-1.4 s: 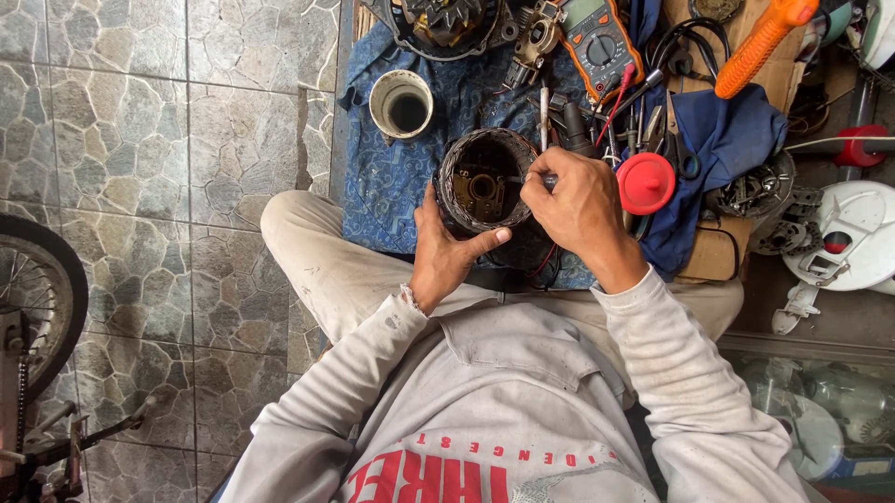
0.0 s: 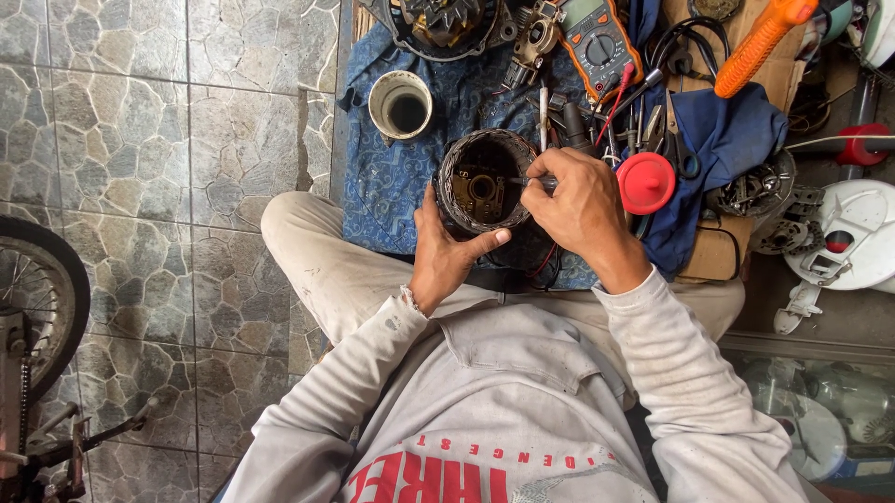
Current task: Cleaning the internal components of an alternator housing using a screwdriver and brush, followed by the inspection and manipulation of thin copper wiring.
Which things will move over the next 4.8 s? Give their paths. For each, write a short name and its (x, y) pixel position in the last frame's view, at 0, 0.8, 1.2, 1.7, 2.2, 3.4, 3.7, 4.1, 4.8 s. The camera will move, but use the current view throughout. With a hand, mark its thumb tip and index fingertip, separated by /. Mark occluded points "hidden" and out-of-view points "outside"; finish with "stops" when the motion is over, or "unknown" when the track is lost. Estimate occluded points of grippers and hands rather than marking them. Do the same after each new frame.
small clear-handled screwdriver: (531, 182) (531, 182) (532, 181) (532, 182) (539, 193) (508, 201) stops
left hand: (517, 232)/(434, 175) (517, 233)/(433, 175) (515, 236)/(434, 178) (517, 236)/(434, 178) (502, 219)/(440, 176) (484, 219)/(440, 181) stops
right hand: (535, 185)/(533, 178) (532, 188)/(529, 181) (534, 185)/(533, 180) (532, 186)/(531, 181) (541, 198)/(535, 190) (500, 200)/(496, 191) stops

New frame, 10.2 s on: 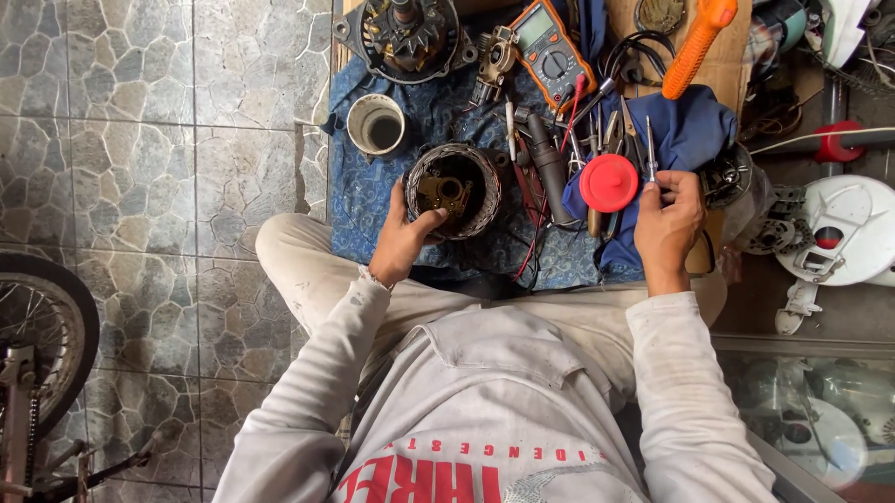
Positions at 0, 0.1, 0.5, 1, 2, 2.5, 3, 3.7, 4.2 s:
round alternator housing with stator windings: (453, 191) (454, 192) (456, 190) (462, 179) (472, 183) stops
small clear-handled screwdriver: (652, 156) (650, 152) (591, 147) (561, 153) hidden hidden hidden hidden hidden
round red plastic lid: (608, 183) (608, 183) (608, 183) (608, 183) (600, 179) (472, 156) (360, 120) (506, 120) (584, 162)
white cup of dark liquid: (376, 124) (376, 124) (376, 124) (376, 124) (376, 124) (376, 124) (338, 123) (476, 148) (558, 183)
left hand: (445, 208)/(410, 174) (448, 207)/(409, 176) (453, 207)/(405, 178) (447, 207)/(398, 183) (465, 268)/(439, 262) (386, 161)/(327, 94) (390, 161)/(342, 98) (495, 177)/(470, 85) (579, 210)/(565, 120)
right hand: (649, 188)/(658, 179) (651, 185)/(659, 174) (604, 182)/(605, 171) (553, 183)/(556, 180) (573, 198)/(609, 166) (450, 185)/(479, 131) (350, 157)/(351, 101) (486, 147)/(520, 74) (562, 179)/(580, 121)

